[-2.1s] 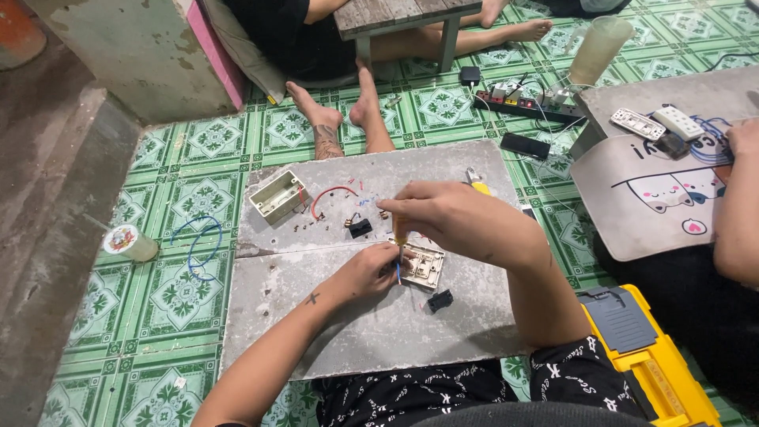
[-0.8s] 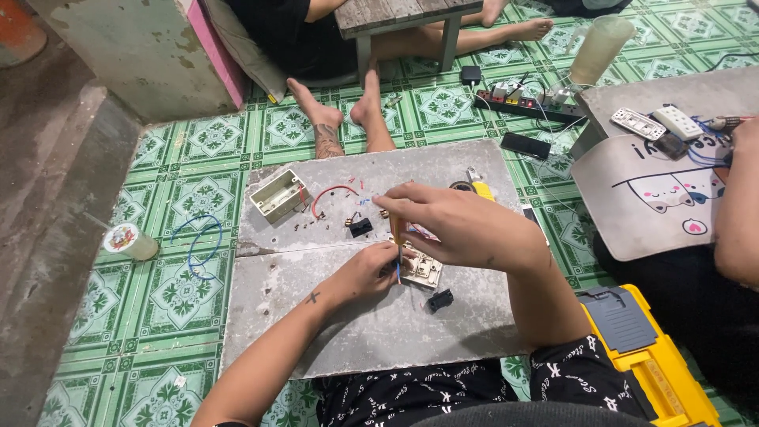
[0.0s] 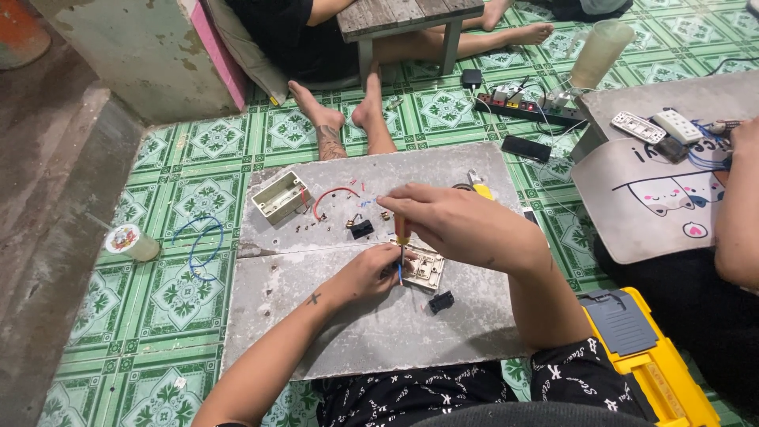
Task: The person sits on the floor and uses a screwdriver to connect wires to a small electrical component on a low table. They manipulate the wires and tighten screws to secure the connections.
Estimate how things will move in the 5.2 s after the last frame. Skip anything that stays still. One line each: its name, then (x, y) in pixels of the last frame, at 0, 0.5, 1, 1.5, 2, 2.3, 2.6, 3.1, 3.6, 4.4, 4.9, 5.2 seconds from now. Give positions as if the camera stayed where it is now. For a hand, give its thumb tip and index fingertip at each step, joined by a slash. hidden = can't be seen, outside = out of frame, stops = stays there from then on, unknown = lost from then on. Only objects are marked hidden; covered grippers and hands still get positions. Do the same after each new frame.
right hand: (412, 223)/(384, 208) (409, 223)/(392, 225) (415, 222)/(391, 219) (411, 218)/(389, 214) (407, 226)/(394, 226) (405, 222)/(401, 222) (412, 221)/(393, 217) (411, 222)/(392, 217) (413, 222)/(393, 216) (408, 220)/(386, 204) (409, 223)/(383, 211) (403, 222)/(389, 215)

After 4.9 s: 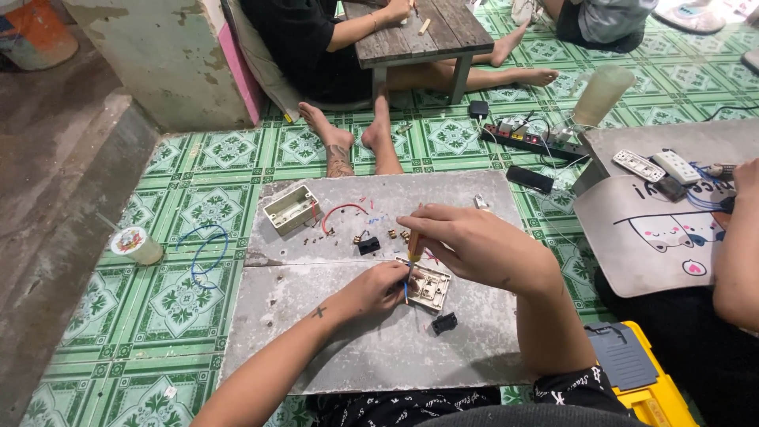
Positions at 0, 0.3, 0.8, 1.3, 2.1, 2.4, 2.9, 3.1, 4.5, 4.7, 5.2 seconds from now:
right hand: (424, 242)/(399, 229) (418, 241)/(404, 234) (421, 242)/(407, 231) (419, 240)/(406, 239) (418, 247)/(405, 238) (415, 251)/(404, 238) (418, 252)/(401, 238) (431, 247)/(401, 232) (422, 248)/(401, 234) (422, 246)/(402, 231) (421, 249)/(408, 249)

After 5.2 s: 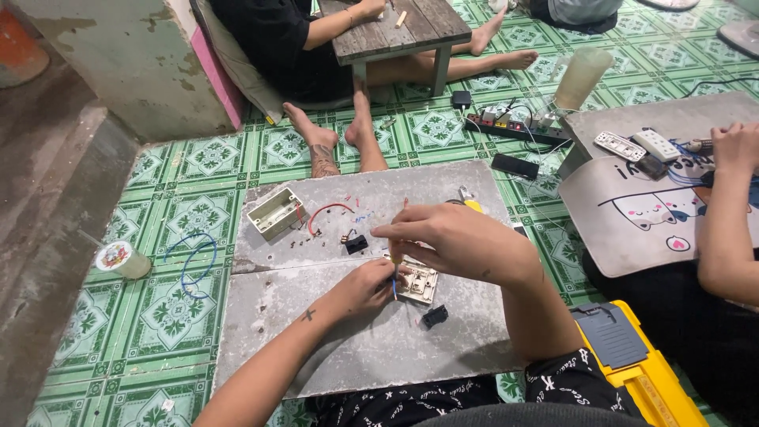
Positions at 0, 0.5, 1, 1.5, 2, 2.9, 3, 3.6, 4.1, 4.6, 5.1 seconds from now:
right hand: (402, 245)/(389, 247) (407, 241)/(379, 230) (400, 247)/(385, 242) (399, 247)/(381, 237) (403, 240)/(383, 235) (396, 246)/(383, 253) (395, 241)/(387, 254) (403, 235)/(381, 238) (406, 243)/(396, 237) (409, 240)/(391, 235) (402, 248)/(398, 235)

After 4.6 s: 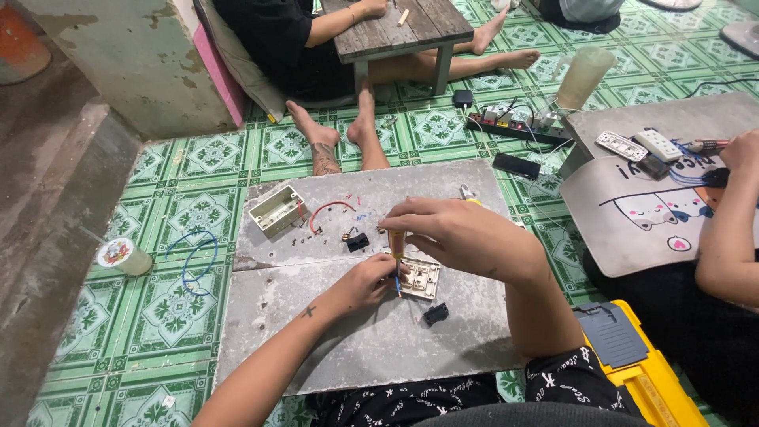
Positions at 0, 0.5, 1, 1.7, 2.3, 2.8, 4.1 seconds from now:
orange and yellow screwdriver: (397, 246) (399, 245) (406, 245) (398, 247) (406, 240) (400, 246) (414, 228)
right hand: (410, 238)/(392, 233) (402, 246)/(398, 233) (408, 252)/(410, 233) (401, 248)/(394, 241) (393, 246)/(416, 225) (394, 248)/(392, 236) (405, 232)/(436, 223)

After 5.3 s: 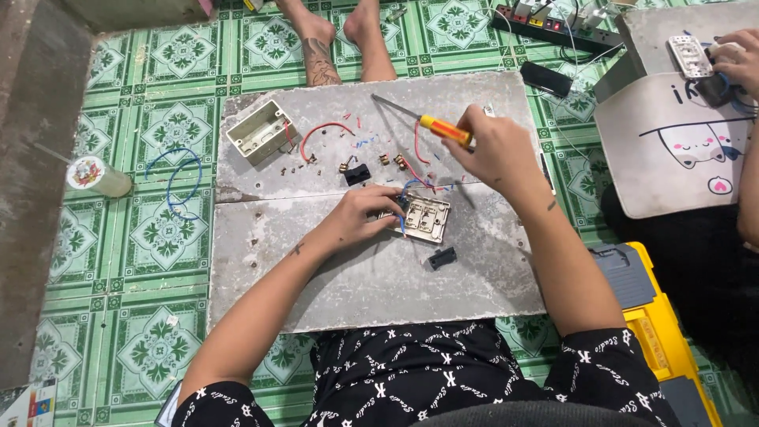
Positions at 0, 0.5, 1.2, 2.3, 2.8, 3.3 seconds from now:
right hand: (452, 143)/(467, 128) (447, 162)/(455, 145) (398, 221)/(399, 208) (414, 226)/(410, 223) (409, 221)/(407, 217) (417, 218)/(404, 206)

